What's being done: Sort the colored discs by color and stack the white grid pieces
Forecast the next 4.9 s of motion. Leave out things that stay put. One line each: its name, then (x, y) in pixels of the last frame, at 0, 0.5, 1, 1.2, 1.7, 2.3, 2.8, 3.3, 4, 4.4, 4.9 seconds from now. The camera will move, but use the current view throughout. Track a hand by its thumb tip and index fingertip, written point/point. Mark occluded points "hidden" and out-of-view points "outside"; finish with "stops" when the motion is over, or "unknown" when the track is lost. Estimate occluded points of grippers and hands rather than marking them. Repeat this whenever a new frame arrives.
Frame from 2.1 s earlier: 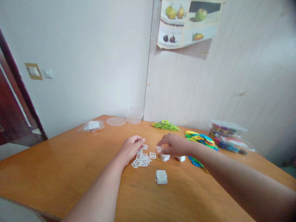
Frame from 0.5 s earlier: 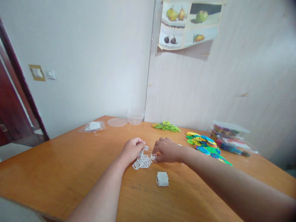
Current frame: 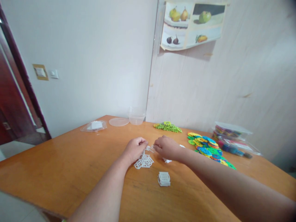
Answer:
white grid piece: (152, 149) (153, 149) (168, 154) (167, 156) hidden hidden hidden hidden hidden hidden hidden
white grid piece: (148, 148) (148, 148) (148, 148) (148, 148) (148, 148) (146, 144) (152, 145) (167, 148) (167, 155) (167, 156) hidden
left hand: (149, 143)/(147, 147) (154, 144)/(150, 151) (148, 140)/(146, 145) (146, 140)/(145, 145) (140, 145)/(141, 146) (143, 145)/(144, 147) (151, 142)/(149, 145) (151, 143)/(148, 146) (148, 143)/(146, 147) (146, 143)/(144, 147) (140, 147)/(141, 148)
right hand: (155, 147)/(157, 151) (156, 153)/(152, 146) (171, 160)/(168, 154) (170, 162)/(167, 151) (153, 151)/(149, 148) (148, 144)/(150, 148) (152, 143)/(152, 147) (169, 152)/(164, 145) (171, 162)/(167, 155) (171, 161)/(165, 151) (147, 161)/(148, 155)

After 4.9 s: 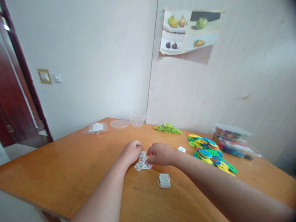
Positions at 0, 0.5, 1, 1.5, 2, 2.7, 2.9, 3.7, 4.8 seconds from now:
white grid piece: (147, 160) (148, 154) (153, 150) (168, 153) (168, 158) hidden hidden hidden hidden
white grid piece: hidden hidden hidden hidden hidden (142, 156) (143, 152) (165, 151) hidden
left hand: (140, 149)/(141, 150) (143, 149)/(143, 150) (153, 149)/(150, 154) (148, 145)/(146, 149) (140, 145)/(140, 148) (141, 150)/(142, 150) (142, 148)/(144, 150) (146, 142)/(145, 142) (140, 150)/(142, 149)
right hand: (147, 163)/(148, 157) (152, 155)/(153, 155) (155, 153)/(152, 146) (170, 156)/(167, 151) (165, 154)/(162, 148) (143, 158)/(143, 156) (144, 153)/(145, 153) (167, 155)/(163, 149) (145, 156)/(149, 153)

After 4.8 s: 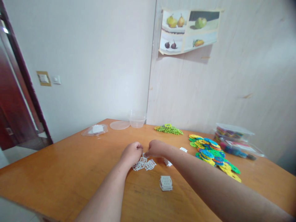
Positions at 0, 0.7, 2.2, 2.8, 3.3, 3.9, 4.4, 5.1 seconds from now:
white grid piece: (146, 155) (143, 148) hidden hidden hidden hidden hidden hidden
white grid piece: (150, 164) (150, 164) (150, 164) (150, 163) (166, 177) stops
left hand: (140, 151)/(142, 151) (144, 145)/(144, 147) (146, 147)/(145, 147) (146, 147)/(146, 147) (145, 147)/(145, 147) (144, 148)/(145, 148) stops
right hand: (145, 157)/(150, 154) (145, 150)/(149, 149) (166, 161)/(161, 153) (153, 168)/(149, 161) (171, 185)/(167, 174) (156, 169)/(151, 161) (155, 170)/(150, 163) (152, 170)/(155, 165)

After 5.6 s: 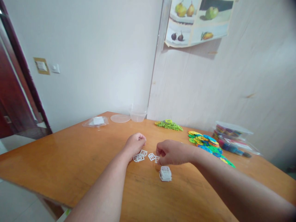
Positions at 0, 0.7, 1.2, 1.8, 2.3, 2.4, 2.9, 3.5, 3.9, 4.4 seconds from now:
white grid piece: (157, 159) (165, 171) (166, 171) (166, 171) (166, 171) (166, 171) (166, 171) hidden hidden hidden
white grid piece: (152, 157) (152, 157) (152, 157) (151, 156) (151, 156) (151, 155) (152, 144) (166, 164) (166, 169) (166, 169)
left hand: (144, 142)/(145, 141) (144, 141)/(145, 141) (144, 142)/(145, 142) (144, 143)/(146, 142) (144, 142)/(146, 142) (146, 142)/(146, 142) (152, 143)/(151, 141) (152, 140)/(150, 141) (149, 139)/(147, 140) (142, 136)/(141, 136)
right hand: (162, 164)/(160, 158) (168, 182)/(165, 168) (161, 161)/(156, 155) (154, 162)/(152, 157) (154, 166)/(155, 159) (154, 160)/(153, 155) (154, 144)/(153, 143) (171, 171)/(167, 161) (167, 166)/(164, 159) (141, 160)/(139, 158)

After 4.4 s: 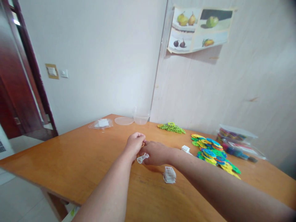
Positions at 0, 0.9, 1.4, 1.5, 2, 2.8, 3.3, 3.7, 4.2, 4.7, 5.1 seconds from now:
white grid piece: (144, 157) (169, 171) stops
white grid piece: hidden (145, 160) (145, 160) (145, 160) (145, 159) (156, 141) (161, 146) (186, 149) (186, 148) hidden hidden
left hand: (145, 138)/(145, 138) (147, 138)/(146, 139) (147, 138)/(146, 140) (147, 138)/(146, 140) (146, 139)/(146, 140) (157, 139)/(156, 142) (159, 142)/(157, 139) (156, 139)/(154, 140) (154, 139)/(152, 141) (146, 138)/(146, 138) (147, 138)/(146, 138)
right hand: (145, 161)/(142, 159) (175, 178)/(172, 170) (173, 181)/(171, 171) (172, 179)/(170, 168) (147, 165)/(147, 159) (157, 140)/(160, 143) (165, 149)/(163, 145) (191, 153)/(186, 148) (191, 154)/(185, 148) (152, 157)/(151, 152) (147, 159)/(150, 154)

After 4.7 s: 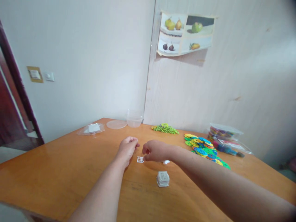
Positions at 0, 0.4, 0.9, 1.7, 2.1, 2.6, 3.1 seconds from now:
white grid piece: (140, 159) (139, 159) (145, 150) (158, 148) (167, 154) stops
left hand: (139, 141)/(138, 142) (139, 142)/(139, 142) (146, 144)/(145, 146) (148, 143)/(147, 143) (144, 141)/(143, 144) (144, 143)/(142, 146) (144, 144)/(141, 147)
right hand: (145, 161)/(144, 156) (141, 164)/(143, 158) (148, 149)/(148, 148) (163, 152)/(160, 147) (173, 157)/(168, 154) (182, 168)/(187, 173) (181, 179)/(186, 186)

